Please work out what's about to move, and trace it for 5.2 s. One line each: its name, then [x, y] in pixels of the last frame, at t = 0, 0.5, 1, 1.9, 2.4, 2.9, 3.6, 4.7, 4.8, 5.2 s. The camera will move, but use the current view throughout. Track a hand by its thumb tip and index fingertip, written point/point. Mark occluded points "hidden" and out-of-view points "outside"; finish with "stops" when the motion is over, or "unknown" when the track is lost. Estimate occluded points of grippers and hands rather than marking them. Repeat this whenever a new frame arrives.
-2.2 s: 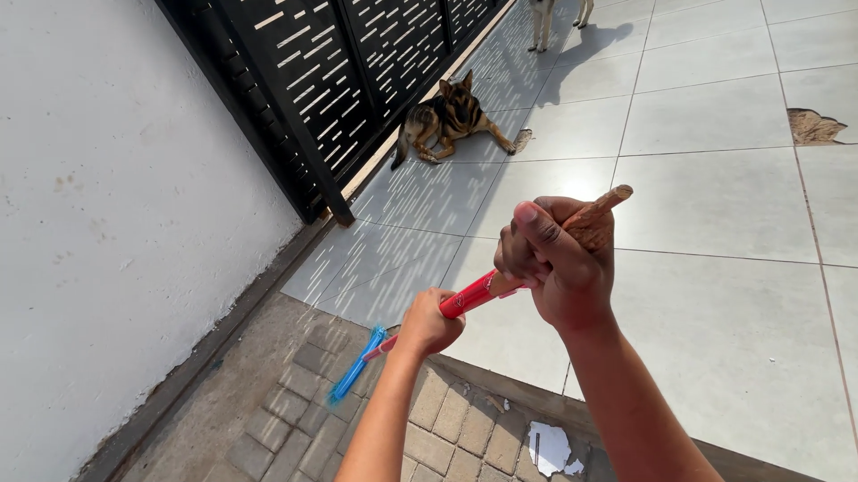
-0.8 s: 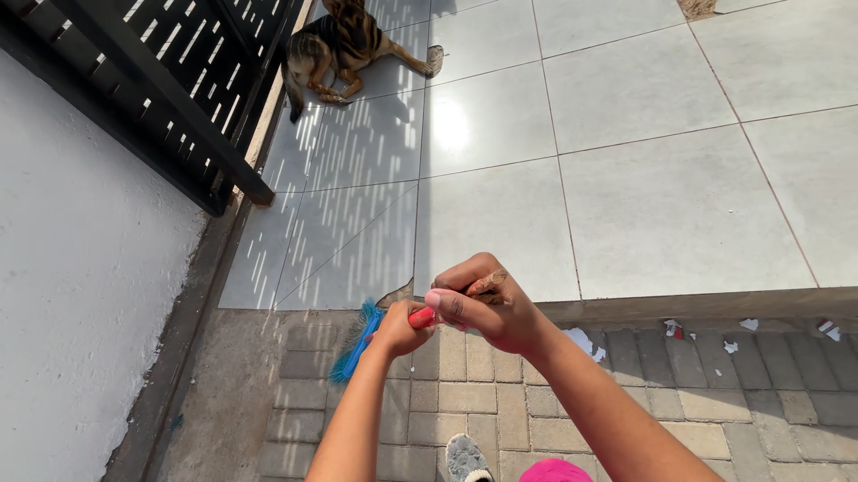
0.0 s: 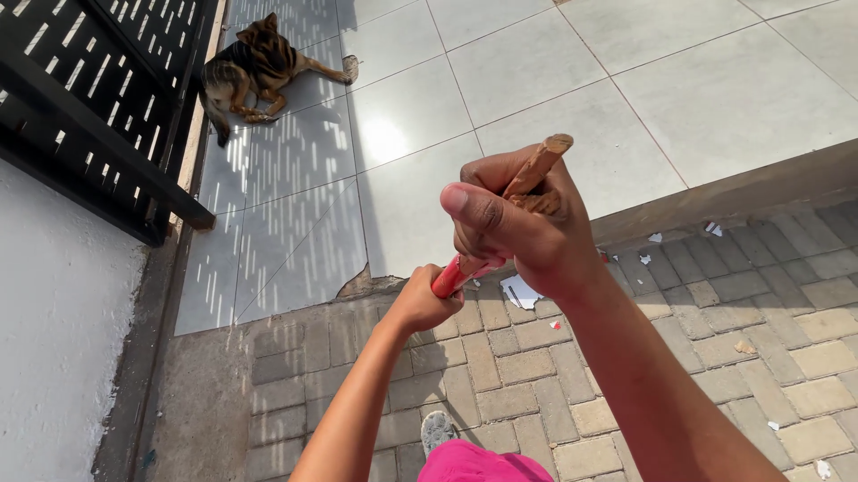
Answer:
broom with red handle and blue head: [441, 285] [393, 295] [328, 268] [321, 219] [332, 212] [388, 230] [489, 219] [494, 209] [485, 216] [515, 246]
left hand: [461, 297]/[451, 298] [436, 292]/[443, 282] [378, 292]/[380, 289] [386, 262]/[384, 252] [388, 262]/[383, 251] [435, 256]/[433, 254] [523, 255]/[535, 255] [516, 247]/[519, 251] [503, 251]/[506, 255] [534, 276]/[540, 277]
right hand: [456, 189]/[507, 237] [323, 287]/[389, 307] [244, 189]/[294, 236] [301, 68]/[308, 123] [334, 86]/[352, 134] [407, 143]/[417, 190] [488, 93]/[506, 143] [527, 77]/[539, 142] [520, 110]/[532, 165] [499, 168]/[525, 209]

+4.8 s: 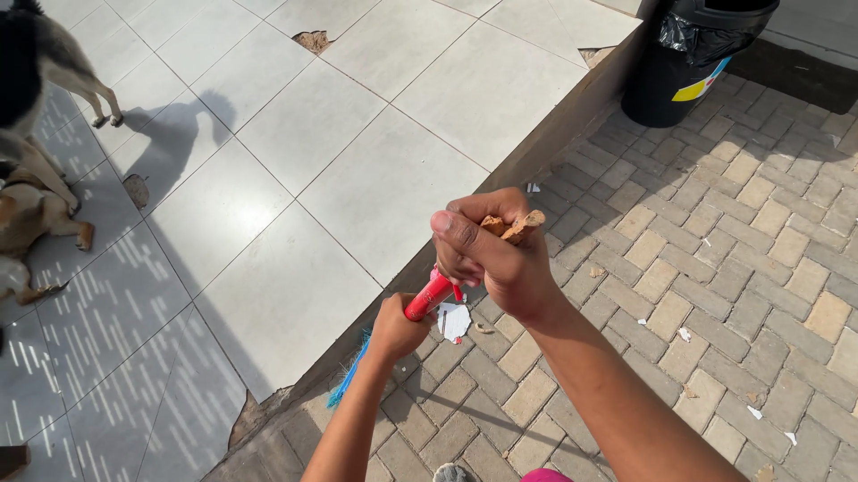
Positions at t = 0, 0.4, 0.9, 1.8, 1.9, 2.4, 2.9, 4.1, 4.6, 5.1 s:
broom with red handle and blue head: [413, 311] [454, 317] [439, 313] [427, 321] [423, 322] [479, 291] [449, 327] [461, 291] stops
left hand: [427, 316]/[431, 317] [464, 319]/[468, 316] [449, 318]/[454, 316] [434, 330]/[439, 333] [432, 332]/[435, 334] [498, 298]/[493, 286] [463, 336]/[466, 331] [480, 306]/[484, 304] stops
right hand: [440, 216]/[482, 265] [438, 279]/[489, 305] [472, 244]/[523, 279] [472, 204]/[511, 260] [465, 216]/[505, 270] [460, 214]/[514, 264] [446, 285]/[507, 310] [469, 160]/[497, 231] [465, 171]/[491, 236] [500, 172]/[535, 238]

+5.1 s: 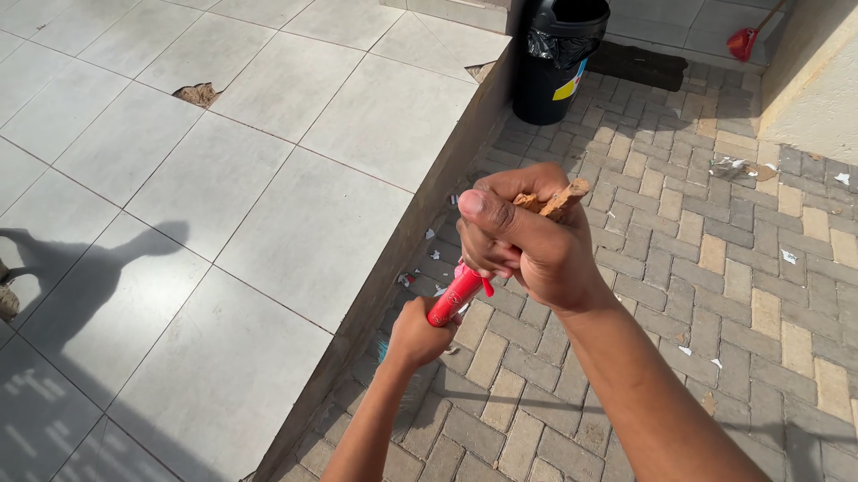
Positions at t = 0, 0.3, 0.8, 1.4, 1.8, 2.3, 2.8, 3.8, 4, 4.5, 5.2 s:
broom with red handle and blue head: [436, 317] [459, 317] [555, 255] [551, 234] [577, 184] [536, 213] [550, 177] [550, 197] [584, 180] [580, 235] [621, 215]
left hand: [452, 323]/[456, 321] [461, 318]/[465, 316] [533, 252]/[532, 241] [547, 216]/[546, 214] [550, 205]/[548, 202] [527, 225]/[522, 224] [544, 203]/[537, 198] [548, 204]/[539, 207] [547, 220]/[540, 220] [570, 265]/[569, 261] [585, 252]/[584, 245]
right hand: [473, 195]/[518, 252] [474, 287]/[525, 297] [637, 204]/[670, 214] [574, 232]/[614, 219] [660, 88]/[693, 113] [577, 146]/[609, 167] [585, 72]/[624, 107] [540, 154]/[590, 168] [579, 126]/[619, 153] [631, 150]/[666, 179] [720, 117]/[750, 141]

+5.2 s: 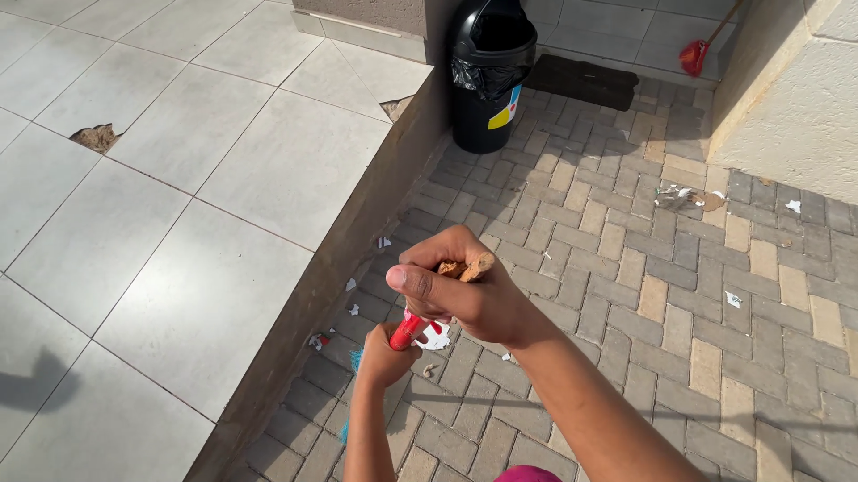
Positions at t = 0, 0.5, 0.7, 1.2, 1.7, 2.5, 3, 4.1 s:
broom with red handle and blue head: [398, 341] [461, 284] [470, 290] [353, 294] [302, 304] [336, 268] [319, 287] [344, 262]
large torn white paper piece: [433, 336] [428, 335] [426, 334] [423, 312] stops
left hand: [417, 352]/[419, 341] [486, 278]/[479, 270] [495, 294]/[490, 286] [388, 300]/[385, 292] [340, 316]/[337, 310] [382, 287]/[382, 279] [349, 298]/[351, 289] [379, 283]/[381, 277]
right hand: [394, 277]/[452, 301] [412, 286]/[474, 296] [487, 213]/[541, 255] [368, 153]/[416, 196] [276, 214]/[322, 247] [346, 151]/[390, 182] [305, 239]/[343, 255] [308, 187]/[365, 205]

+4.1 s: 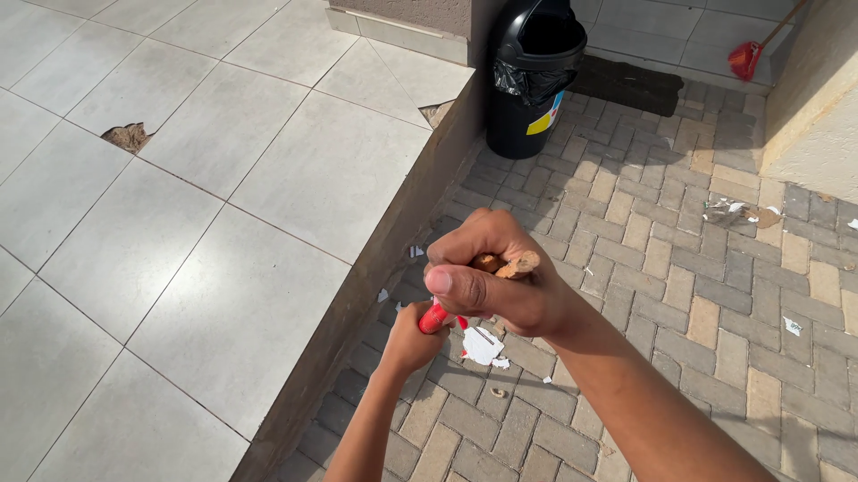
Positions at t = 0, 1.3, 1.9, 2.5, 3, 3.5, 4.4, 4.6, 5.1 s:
broom with red handle and blue head: [426, 324] [466, 301] [452, 315] [514, 287] [545, 301] [640, 281] [696, 271] [687, 269] [672, 295]
large torn white paper piece: [481, 345] [481, 345] [481, 345] [481, 345] [481, 345] [528, 341] [644, 330] [661, 326] [661, 326]
left hand: [445, 329]/[446, 322] [490, 298]/[490, 287] [463, 308]/[463, 304] [532, 283]/[522, 276] [547, 326]/[526, 321] [619, 295]/[616, 279] [652, 283]/[653, 277] [635, 290]/[638, 287] [633, 302]/[635, 293]
right hand: [436, 279]/[497, 294] [421, 321]/[488, 318] [468, 262]/[515, 297] [568, 184]/[593, 250] [744, 170]/[721, 220] [759, 197]/[789, 232] outside outside [787, 240]/[814, 273]

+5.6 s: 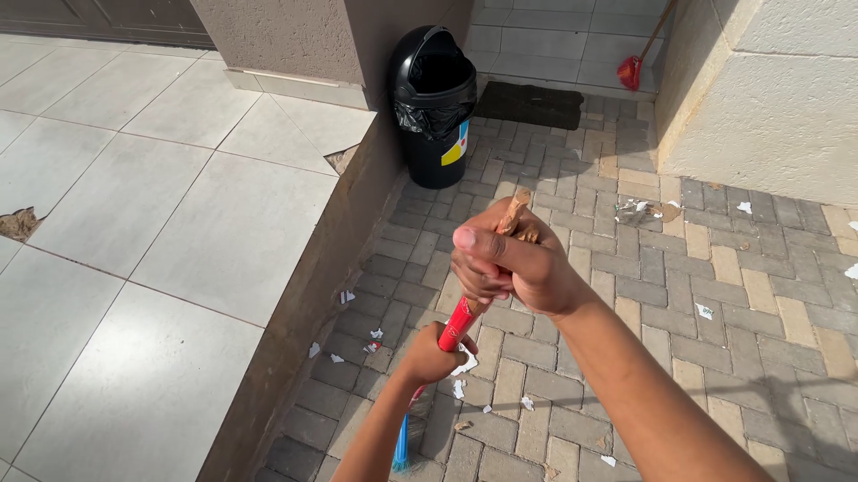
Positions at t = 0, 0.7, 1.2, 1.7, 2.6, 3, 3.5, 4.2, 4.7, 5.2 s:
broom with red handle and blue head: [445, 344] [438, 298] [296, 322] [277, 251] [259, 228] [263, 198] [239, 237] [264, 204] [283, 241] [292, 247]
large torn white paper piece: [465, 359] [439, 355] [434, 348] stops
left hand: [463, 360]/[470, 354] [457, 301]/[461, 292] [328, 334]/[332, 324] [328, 277]/[331, 264] [311, 251]/[310, 242] [317, 212]/[311, 220] [293, 281]/[300, 279] [318, 240]/[325, 237] [330, 261]/[329, 258] [335, 276]/[338, 274]
right hand: [465, 237]/[517, 273] [455, 188]/[506, 230] [278, 227]/[328, 247] [175, 175]/[242, 198] [170, 154]/[221, 180] [180, 79]/[209, 110] [192, 108]/[239, 135] [169, 77]/[218, 119] [206, 168]/[249, 194] [244, 160]/[265, 186]

